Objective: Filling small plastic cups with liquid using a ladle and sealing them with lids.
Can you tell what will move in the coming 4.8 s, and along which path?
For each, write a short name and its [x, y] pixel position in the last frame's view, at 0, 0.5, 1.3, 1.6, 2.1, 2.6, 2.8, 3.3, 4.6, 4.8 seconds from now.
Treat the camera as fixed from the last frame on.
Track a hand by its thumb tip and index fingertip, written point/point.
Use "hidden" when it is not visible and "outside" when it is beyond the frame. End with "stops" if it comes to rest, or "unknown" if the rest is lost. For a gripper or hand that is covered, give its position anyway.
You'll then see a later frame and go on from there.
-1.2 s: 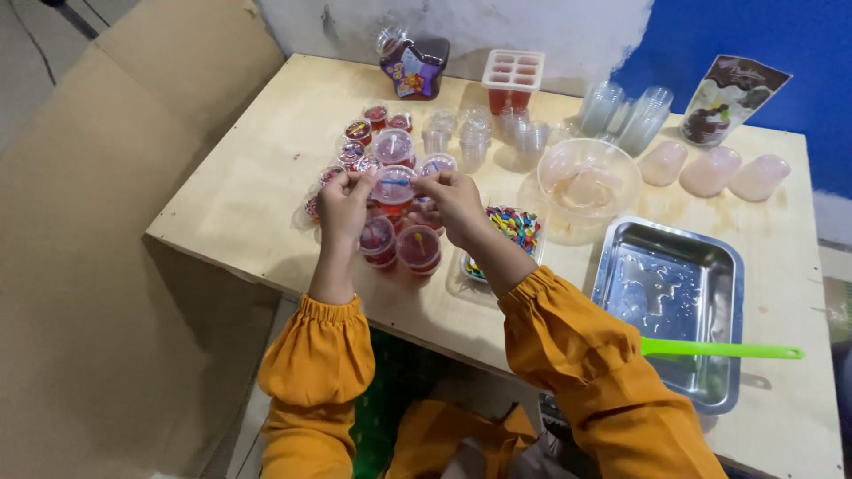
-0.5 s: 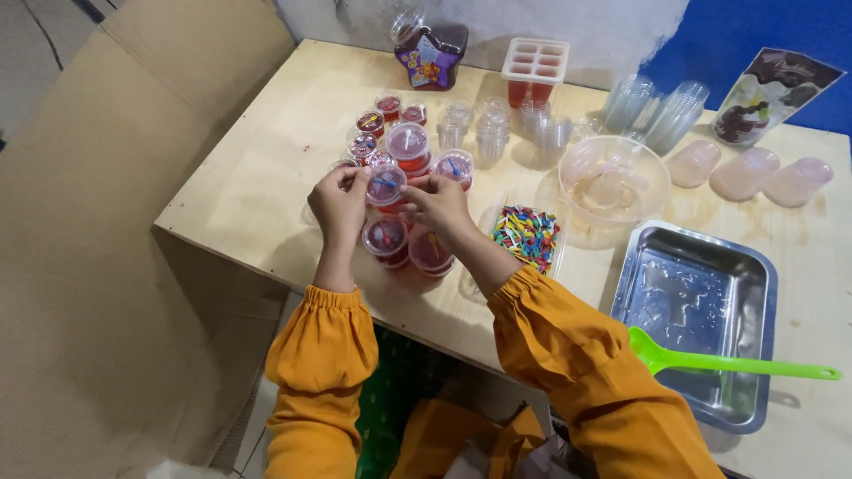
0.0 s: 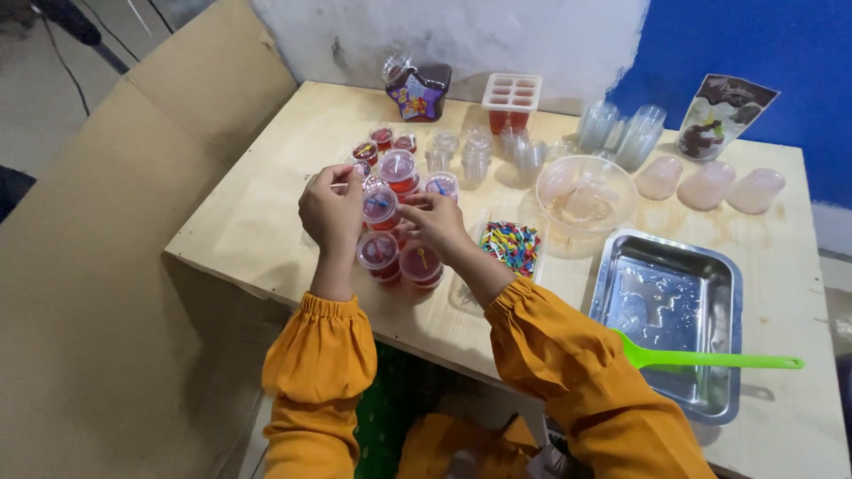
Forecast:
empty clear plastic cup: [659, 176] [659, 176] [696, 156] [705, 145] [736, 190] [709, 257] [712, 262] [716, 263] [729, 273] [730, 277]
green plastic ladle: [686, 358] [686, 358] [686, 358] [686, 358] [686, 358] [686, 358] [686, 358] [686, 358] outside outside
left hand: [360, 173]/[352, 170] [554, 144]/[551, 139] [705, 151]/[684, 137] [722, 144]/[696, 132] [736, 178]/[705, 168] [717, 281]/[682, 215] [719, 294]/[699, 222] [714, 297]/[711, 231] [715, 305]/[727, 247] [715, 309]/[731, 250]
right hand: [396, 208]/[406, 201] [552, 170]/[561, 166] [702, 176]/[712, 152] [710, 160]/[722, 132] [762, 187]/[782, 161] [748, 267]/[751, 237] [754, 276]/[754, 246] [798, 322]/[834, 319] outside outside

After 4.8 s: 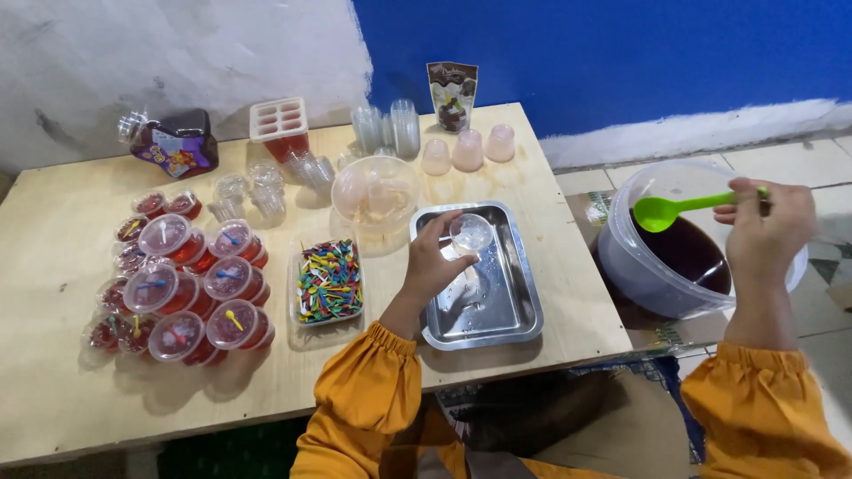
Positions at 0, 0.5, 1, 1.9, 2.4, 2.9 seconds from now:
green plastic ladle: [695, 204] [669, 210] [668, 232] [660, 213] [665, 243] [655, 204]
right hand: [746, 180]/[750, 185] [663, 212]/[663, 208] [652, 225]/[662, 228] [656, 213]/[660, 208] [646, 231]/[663, 240] [667, 189]/[666, 190]

